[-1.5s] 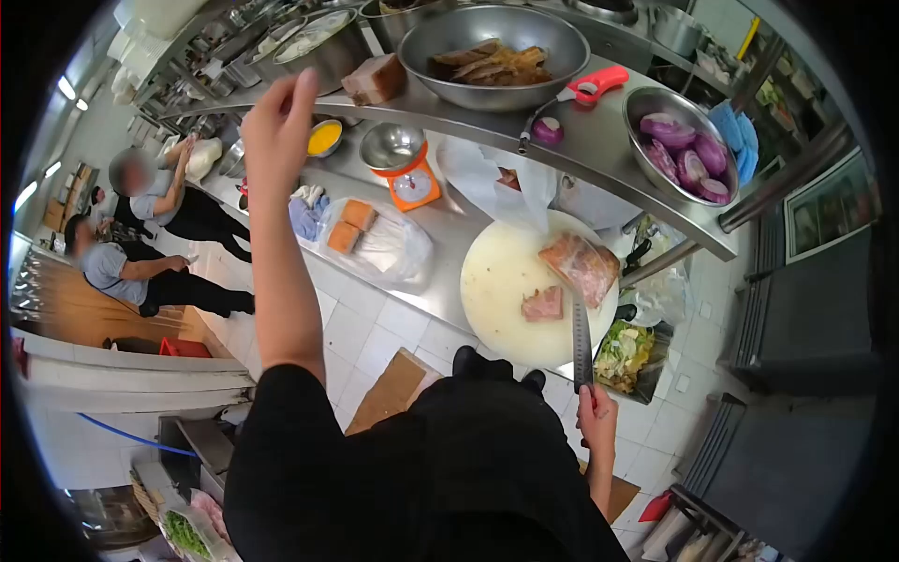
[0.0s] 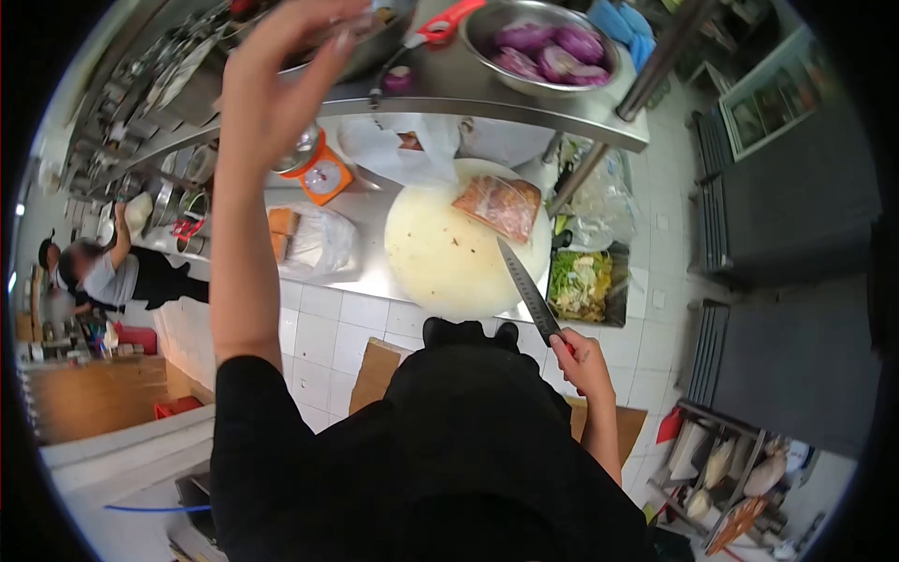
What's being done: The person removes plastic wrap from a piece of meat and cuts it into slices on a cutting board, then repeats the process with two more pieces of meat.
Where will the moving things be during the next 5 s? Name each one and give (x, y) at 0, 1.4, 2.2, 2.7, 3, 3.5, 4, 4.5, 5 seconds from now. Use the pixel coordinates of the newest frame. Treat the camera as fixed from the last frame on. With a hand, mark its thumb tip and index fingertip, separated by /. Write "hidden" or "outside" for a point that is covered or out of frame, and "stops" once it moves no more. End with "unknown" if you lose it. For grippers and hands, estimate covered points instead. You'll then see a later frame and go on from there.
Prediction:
red-handled kitchen knife: (534, 301) (445, 260) (437, 271) (439, 271) (438, 269) (419, 241) (429, 246) (457, 282) (493, 267)
plastic-wrapped pork piece: (497, 205) (437, 254) (435, 253) (437, 252) (436, 253) (446, 250) (451, 250) (456, 239) (505, 201)
clear plastic wrap: (497, 205) (424, 254) (422, 253) (422, 253) (419, 252) (418, 256) (415, 255) (417, 252) (397, 231)
left hand: (348, 39)/(358, 7) (399, 253)/(396, 242) (391, 253)/(411, 237) (391, 254)/(411, 234) (390, 254)/(410, 234) (428, 284)/(424, 269) (426, 281)/(424, 268) (425, 276)/(421, 264) (408, 264)/(397, 235)
right hand: (554, 338)/(557, 351) (468, 304)/(480, 305) (458, 317)/(470, 318) (457, 317)/(469, 318) (458, 316)/(469, 317) (438, 270)/(448, 271) (450, 282)/(459, 281) (474, 313)/(479, 313) (505, 299)/(515, 306)

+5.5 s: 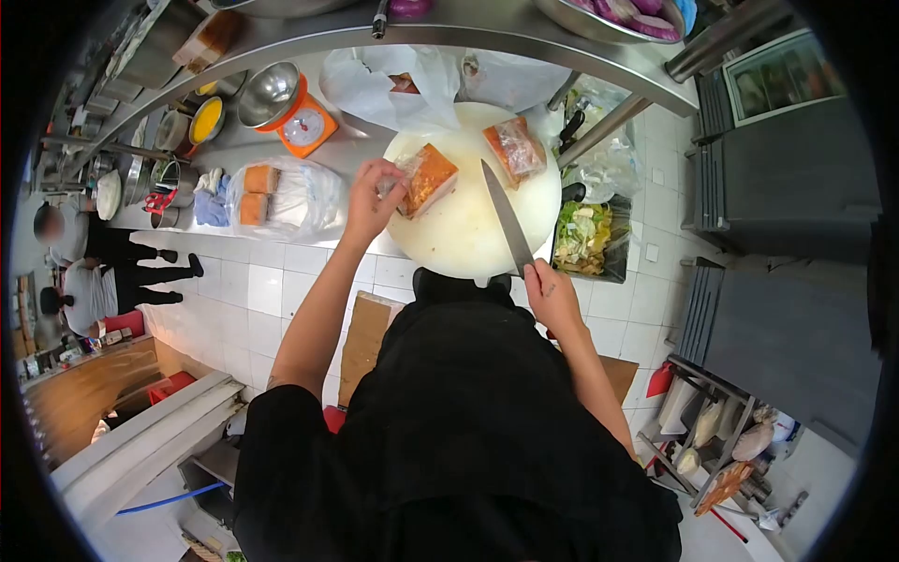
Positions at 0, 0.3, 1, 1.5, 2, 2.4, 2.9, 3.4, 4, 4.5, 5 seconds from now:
red-handled kitchen knife: (511, 229) (527, 239) (629, 304) (620, 302) (519, 225) (496, 221) (483, 197) (411, 144) (459, 221) (536, 248) (544, 247)
brown-skinned pork block: (426, 180) (430, 180) (430, 180) (430, 180) (413, 187) (428, 181) (421, 183) (419, 189) (418, 188) (432, 204) (420, 219)
clear plastic wrap: (398, 183) (401, 184) (631, 214) (636, 164) hidden hidden hidden hidden hidden hidden hidden
left hand: (405, 186)/(401, 169) (409, 178)/(402, 171) (617, 202)/(616, 190) (582, 226)/(591, 207) (415, 173)/(390, 161) (426, 206)/(437, 162) (426, 199)/(422, 165) (427, 204)/(407, 180) (424, 206)/(403, 180) (437, 214)/(436, 169) (445, 137)/(467, 114)
right hand: (526, 268)/(534, 276) (541, 283)/(546, 291) (621, 340)/(615, 355) (622, 338)/(621, 352) (534, 260)/(547, 270) (506, 263)/(518, 266) (496, 244)/(504, 240) (437, 196)/(447, 193) (485, 264)/(489, 256) (551, 291)/(559, 296) (554, 291)/(560, 294)

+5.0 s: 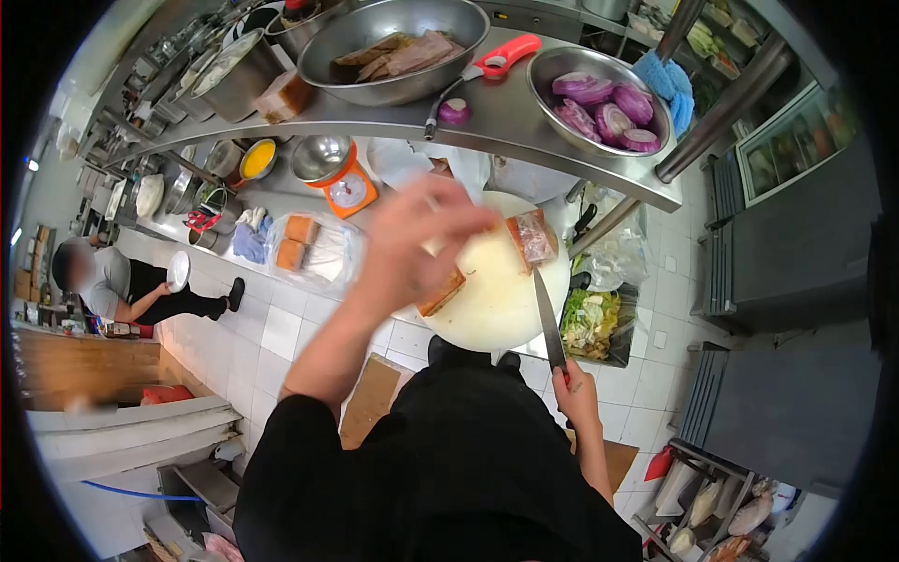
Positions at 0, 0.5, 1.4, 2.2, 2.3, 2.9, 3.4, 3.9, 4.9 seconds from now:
red-handled kitchen knife: (549, 329) (516, 324) (506, 297) (454, 289) (453, 287) (445, 273) (458, 296) (475, 310) (509, 312)
brown-skinned pork block: (441, 291) (441, 291) (434, 268) (438, 266) (438, 265) (436, 267) (431, 282) (430, 271) (424, 265)
small pork chunk: hidden hidden hidden hidden hidden hidden (460, 260) (460, 260) (249, 85)
left hand: (472, 229)/(490, 214) (452, 285)/(460, 273) (436, 281)/(422, 248) (431, 281)/(434, 270) (431, 281)/(435, 271) (429, 283)/(434, 271) (431, 292)/(435, 270) (432, 287)/(431, 259) (247, 99)/(264, 44)
right hand: (555, 368)/(560, 372) (531, 363)/(539, 366) (518, 337)/(525, 336) (473, 333)/(477, 337) (472, 331)/(476, 335) (458, 312)/(464, 312) (477, 336)/(482, 335) (492, 337)/(499, 345) (524, 353)/(531, 363)

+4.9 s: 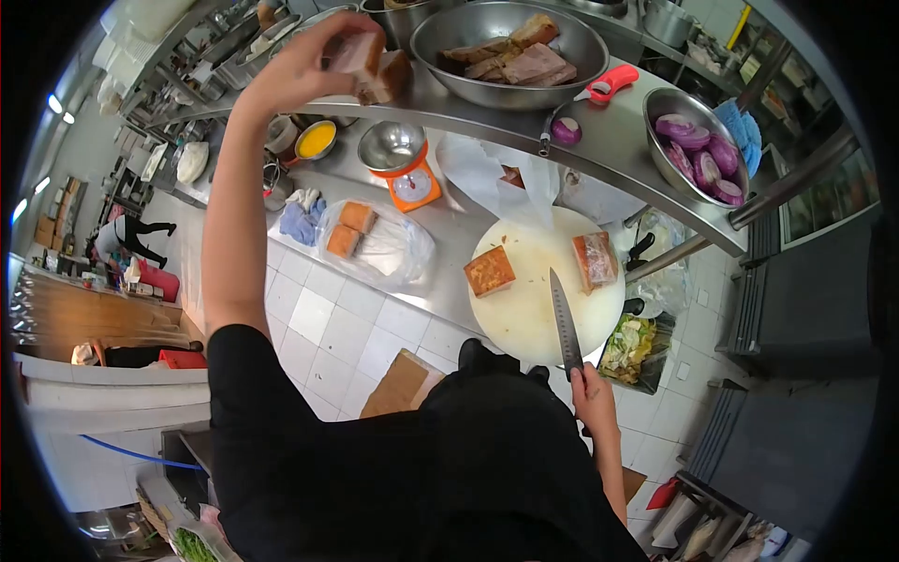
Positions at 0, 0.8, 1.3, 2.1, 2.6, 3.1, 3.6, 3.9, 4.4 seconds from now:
red-handled kitchen knife: (566, 329) (570, 323) (568, 329) (564, 328) (547, 301) (542, 300) (547, 316) (528, 290) (519, 291)
brown-skinned pork block: (489, 271) (499, 268) (389, 146) (397, 149) (505, 264) (508, 284) stops
small pork chunk: (354, 58) (371, 72) stops
left hand: (348, 72)/(374, 18) (502, 295)/(506, 253) (402, 142)/(395, 126) (403, 150)/(401, 132) (501, 283)/(502, 244) (515, 315)/(514, 294) (511, 309)/(516, 298) stops
right hand: (575, 371)/(579, 380) (573, 364)/(582, 369) (569, 369)/(578, 375) (565, 368)/(572, 373) (549, 348)/(556, 338) (561, 349)/(568, 347) (578, 373)/(579, 369) (552, 336)/(554, 336) (541, 337)/(543, 333)

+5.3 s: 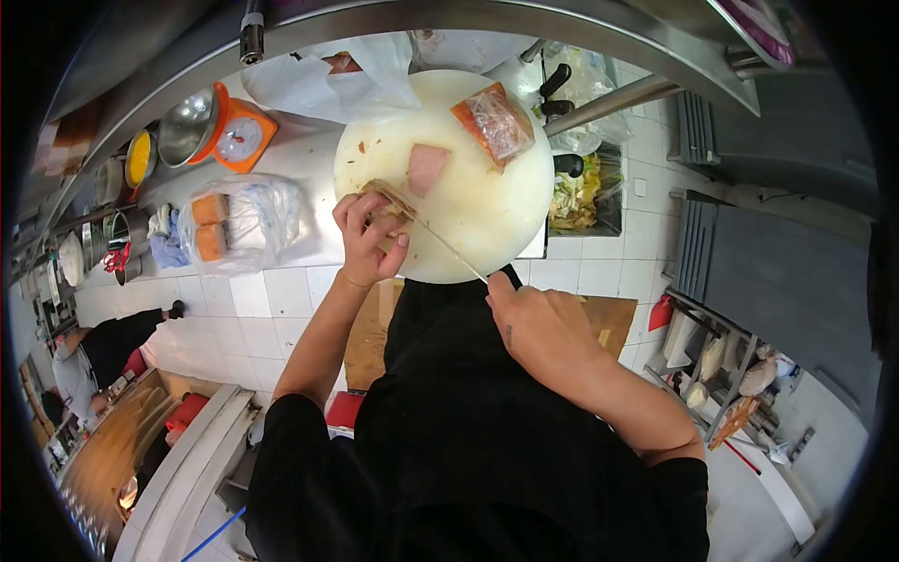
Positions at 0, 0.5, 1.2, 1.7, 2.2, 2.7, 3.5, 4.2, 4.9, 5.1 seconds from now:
red-handled kitchen knife: (449, 247) (407, 212) (454, 217) (435, 229) (435, 234) (438, 237) (431, 224) (443, 258) (408, 226) (447, 263)
brown-skinned pork block: (388, 207) (384, 209) (352, 198) (187, 126) (202, 116) (199, 123) (388, 217) (395, 226) stops
left hand: (404, 235)/(397, 222) (402, 236)/(393, 222) (337, 197)/(329, 181) (197, 111)/(184, 95) (209, 120)/(209, 99) (205, 116)/(194, 93) (378, 212)/(368, 193) (403, 236)/(400, 231) stops
right hand: (513, 308)/(513, 299) (462, 260)/(463, 252) (489, 263)/(499, 267) (467, 270)/(484, 271) (465, 280)/(481, 278) (468, 280)/(484, 278) (465, 266)/(475, 255) (497, 318)/(501, 307) (461, 284)/(463, 274) (504, 324)/(503, 320)

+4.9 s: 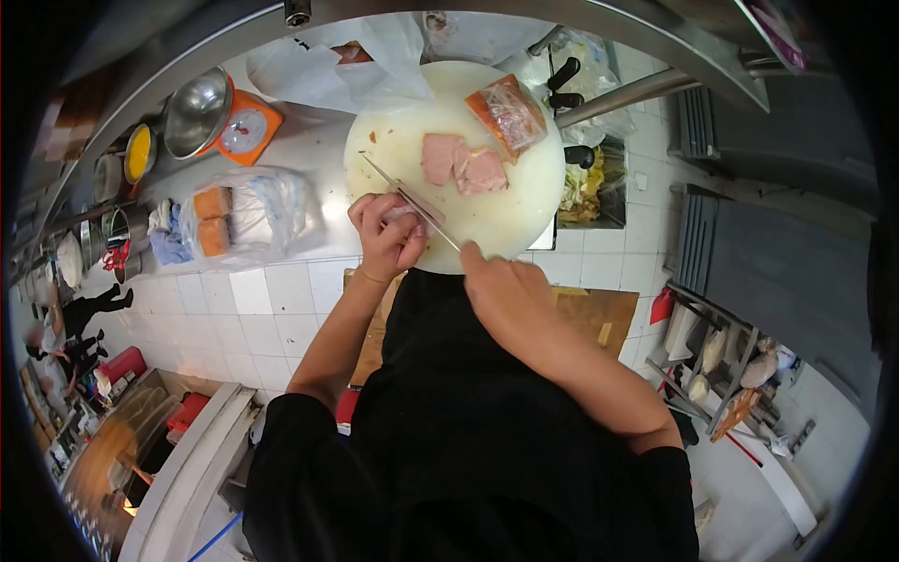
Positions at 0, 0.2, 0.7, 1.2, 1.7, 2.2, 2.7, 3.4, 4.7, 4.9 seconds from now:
red-handled kitchen knife: (424, 215) (463, 253) (461, 211) (460, 214) (452, 221) (450, 223) (441, 213) (513, 215) (564, 241) (561, 239)
brown-skinned pork block: (406, 215) (407, 215) (396, 212) (187, 122) (212, 103) (201, 115) (153, 155) (222, 206) (245, 215) (245, 215)
thin pink pork slices: (465, 164) (465, 164) (465, 164) (465, 164) (465, 164) (465, 164) (465, 164) (465, 164) (472, 182) (421, 177)
left hand: (420, 227)/(416, 221) (419, 229)/(415, 223) (418, 219)/(396, 201) (205, 95)/(183, 70) (219, 113)/(203, 79) (214, 108)/(196, 76) (182, 162)/(157, 138) (223, 226)/(224, 203) (463, 189)/(462, 163) (405, 176)/(398, 140)
right hand: (478, 273)/(479, 264) (522, 314)/(520, 309) (493, 251)/(504, 251) (489, 258)/(502, 257) (483, 268)/(497, 264) (484, 268)/(497, 264) (475, 263)/(489, 260) (533, 273)/(544, 276) (584, 275)/(582, 287) (581, 276)/(577, 287)

